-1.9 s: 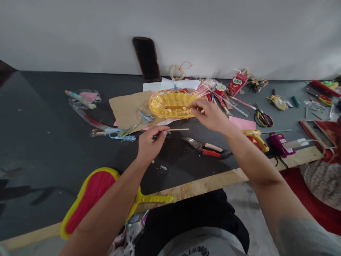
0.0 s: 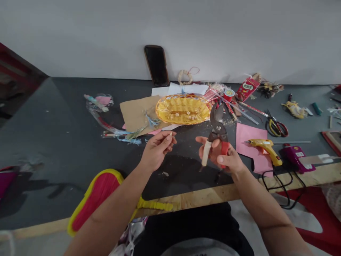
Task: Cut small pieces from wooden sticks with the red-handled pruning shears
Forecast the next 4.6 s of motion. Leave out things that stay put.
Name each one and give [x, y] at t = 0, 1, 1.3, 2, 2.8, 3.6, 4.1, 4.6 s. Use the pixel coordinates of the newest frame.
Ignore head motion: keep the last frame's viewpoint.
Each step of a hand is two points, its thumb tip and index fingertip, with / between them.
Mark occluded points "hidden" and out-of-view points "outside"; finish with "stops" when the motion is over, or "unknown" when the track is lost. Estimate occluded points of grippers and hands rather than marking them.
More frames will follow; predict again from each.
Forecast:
red-handled pruning shears: [217, 135] [195, 145] [194, 146] [194, 147] stops
left hand: [174, 137]/[174, 134] [177, 140]/[175, 140] [177, 141]/[176, 140] [178, 140]/[178, 140] stops
right hand: [215, 159]/[212, 149] [201, 153]/[195, 151] [201, 154]/[195, 152] [201, 154]/[194, 152] stops

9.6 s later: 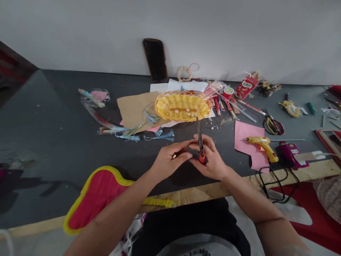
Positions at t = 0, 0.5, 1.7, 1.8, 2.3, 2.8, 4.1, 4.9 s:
thin wooden stick: [175, 156] [174, 150] [168, 132] [168, 131] [170, 133] [171, 133] [173, 135] [174, 137]
red-handled pruning shears: [201, 145] [192, 142] [193, 142] [194, 142] [191, 144] stops
left hand: [191, 153]/[193, 144] [187, 150]/[188, 138] [171, 133]/[173, 135] [170, 133]/[172, 134] [173, 134]/[174, 139] [175, 135]/[174, 139] [176, 136]/[176, 138] [176, 139]/[178, 140]
right hand: [193, 157]/[189, 147] [194, 158]/[186, 149] [201, 153]/[195, 148] stops

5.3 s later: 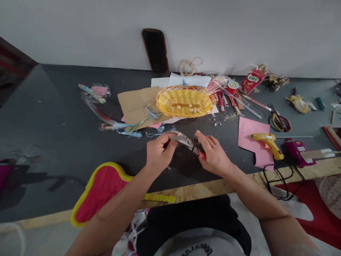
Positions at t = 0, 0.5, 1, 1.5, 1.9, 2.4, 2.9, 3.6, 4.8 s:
left hand: [178, 137]/[180, 138] [177, 137]/[181, 139] [180, 138]/[183, 144] [181, 137]/[181, 137] [181, 138]/[179, 140] [184, 142]/[175, 144] [178, 138]/[177, 140] [184, 142]/[178, 143] [182, 139]/[179, 139]

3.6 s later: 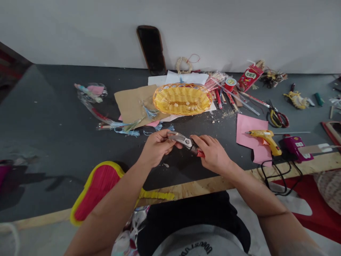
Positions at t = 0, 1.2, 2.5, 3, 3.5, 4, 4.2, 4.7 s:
thin wooden stick: [174, 134] [173, 131] [165, 126] [181, 142] [180, 135] [170, 128] [167, 127] [170, 128]
red-handled pruning shears: [191, 145] [190, 142] [199, 130] [202, 132] [213, 121] [196, 132] [193, 136] [191, 139]
left hand: [181, 139]/[176, 140] [179, 136]/[176, 137] [174, 127]/[169, 131] [182, 141]/[183, 140] [180, 139]/[183, 136] [175, 129]/[175, 128] [172, 128]/[172, 128] [175, 130]/[173, 134]
right hand: [201, 150]/[189, 136] [200, 148]/[190, 133] [202, 139]/[200, 125] [203, 137]/[209, 142] [205, 137]/[201, 133] [206, 145]/[197, 136] [205, 148]/[195, 140] [202, 149]/[193, 142]

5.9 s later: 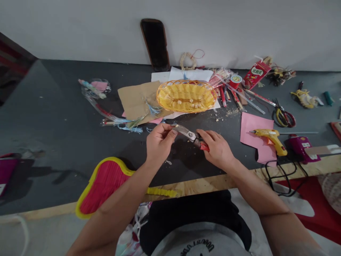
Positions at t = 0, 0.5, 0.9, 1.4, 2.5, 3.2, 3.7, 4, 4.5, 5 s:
left hand: [181, 129]/[176, 131] [179, 131]/[177, 136] [182, 131]/[178, 134] [181, 133]/[180, 135] [180, 131]/[178, 135] [180, 132]/[178, 135] [182, 132]/[180, 136] [181, 132]/[180, 136] [181, 132]/[181, 137] [183, 132]/[183, 138]

